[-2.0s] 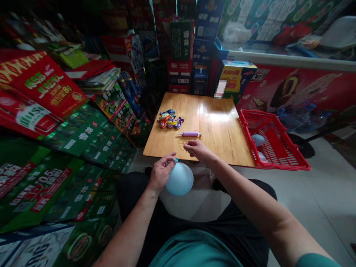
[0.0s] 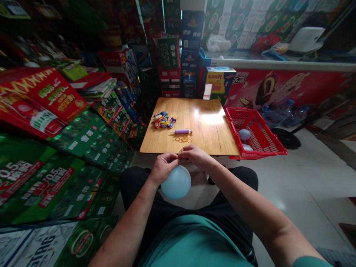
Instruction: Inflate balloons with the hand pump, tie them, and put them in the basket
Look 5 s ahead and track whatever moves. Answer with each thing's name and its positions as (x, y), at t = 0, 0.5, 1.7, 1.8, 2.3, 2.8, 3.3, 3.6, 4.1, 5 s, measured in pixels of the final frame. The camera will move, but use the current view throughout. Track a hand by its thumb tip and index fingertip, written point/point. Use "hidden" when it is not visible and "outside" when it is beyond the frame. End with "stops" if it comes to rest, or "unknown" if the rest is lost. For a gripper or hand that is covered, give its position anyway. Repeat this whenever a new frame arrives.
left hand: (183, 161)/(180, 160) (176, 157)/(174, 156) (178, 159)/(177, 158) (176, 158)/(176, 157) (181, 163)/(181, 162) (180, 166)/(178, 165) (182, 165)/(179, 163) (179, 162)/(174, 161) (177, 161)/(177, 160) (174, 160)/(174, 160)
right hand: (179, 157)/(182, 158) (180, 156)/(184, 157) (177, 161)/(182, 163) (180, 160)/(184, 162) (181, 161)/(184, 161) (175, 163)/(176, 165) (176, 162)/(177, 164) (180, 158)/(179, 159) (178, 159)/(179, 160) (178, 161)/(181, 161)

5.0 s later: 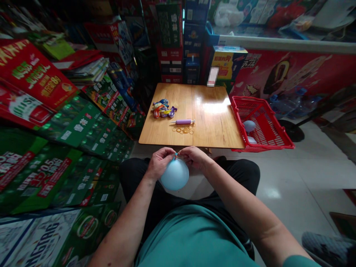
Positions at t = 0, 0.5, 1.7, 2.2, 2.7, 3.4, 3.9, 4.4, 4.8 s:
light blue inflated balloon: (175, 174) (170, 181) (173, 180) (174, 180) (178, 178) (189, 152) (207, 143) (237, 132) (262, 125)
left hand: (175, 154)/(175, 154) (179, 161)/(174, 158) (177, 160)/(177, 157) (179, 157)/(176, 156) (177, 154)/(175, 155) (180, 149)/(179, 145) (202, 141)/(195, 137) (231, 131)/(219, 128) (254, 128)/(244, 121)
right hand: (180, 155)/(182, 155) (176, 158)/(178, 159) (178, 153)/(180, 154) (177, 153)/(178, 157) (183, 159)/(182, 161) (203, 145)/(204, 148) (220, 139)/(219, 138) (248, 134)/(246, 132) (271, 132)/(271, 132)

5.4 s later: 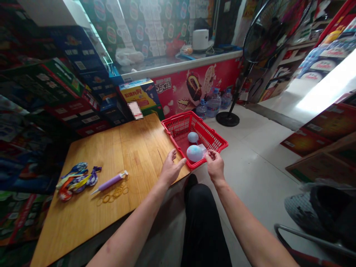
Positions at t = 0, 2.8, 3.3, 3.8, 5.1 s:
left hand: (185, 159)/(177, 150) outside outside outside (81, 179)/(85, 180)
right hand: (206, 154)/(209, 151) outside unknown

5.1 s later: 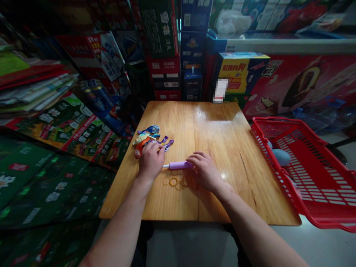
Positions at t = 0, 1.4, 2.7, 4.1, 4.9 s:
purple hand pump: (180, 165) (207, 148) (221, 143) (195, 148) (190, 164)
purple balloon with white pattern: hidden (185, 158) (181, 153) (180, 156) (163, 150)
left hand: (164, 148)/(165, 150) (181, 155)/(183, 156) (162, 147)/(160, 149) (187, 158)/(190, 163) (169, 149)/(166, 147)
right hand: (190, 167)/(185, 162) (193, 160)/(191, 155) (209, 153)/(211, 154) (184, 159)/(188, 162) (194, 171)/(193, 171)

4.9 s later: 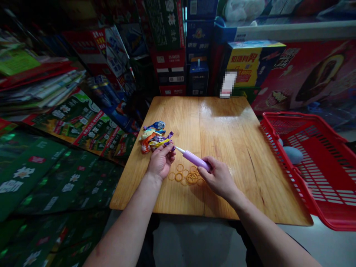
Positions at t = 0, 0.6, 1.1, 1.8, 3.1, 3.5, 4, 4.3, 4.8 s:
purple balloon with white pattern: (169, 146) (174, 145) stops
left hand: (174, 145)/(172, 142) (181, 146)/(176, 143) (185, 147)/(181, 144) (185, 148)/(181, 145) (186, 148)/(182, 147) (185, 149)/(181, 147) (185, 150)/(181, 149) stops

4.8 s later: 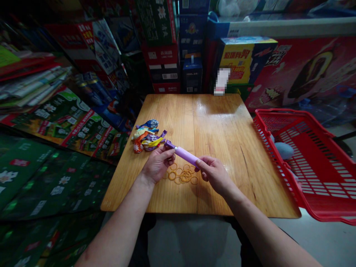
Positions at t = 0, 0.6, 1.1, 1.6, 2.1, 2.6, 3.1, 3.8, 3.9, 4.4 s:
purple hand pump: (187, 156) (188, 155) (188, 155) (188, 155) (175, 143) (185, 149) (186, 149) (183, 150) (183, 150) (170, 143)
purple balloon with white pattern: (168, 144) (166, 145) (164, 144) (163, 145) (150, 139) (156, 142) (149, 143) (143, 145) (141, 148) (132, 141)
left hand: (175, 150)/(173, 148) (174, 150)/(173, 146) (175, 154)/(174, 147) (176, 153)/(176, 145) (160, 142)/(159, 137) (171, 147)/(169, 144) (171, 149)/(170, 144) (169, 149)/(169, 143) (169, 148)/(168, 143) (158, 142)/(157, 140)
right hand: (195, 160)/(194, 166) (195, 163)/(194, 157) (194, 163)/(194, 157) (194, 163)/(194, 156) (216, 146)/(213, 147) (206, 149)/(204, 152) (206, 151)/(203, 151) (204, 151)/(201, 151) (204, 150)/(201, 152) (212, 147)/(210, 147)

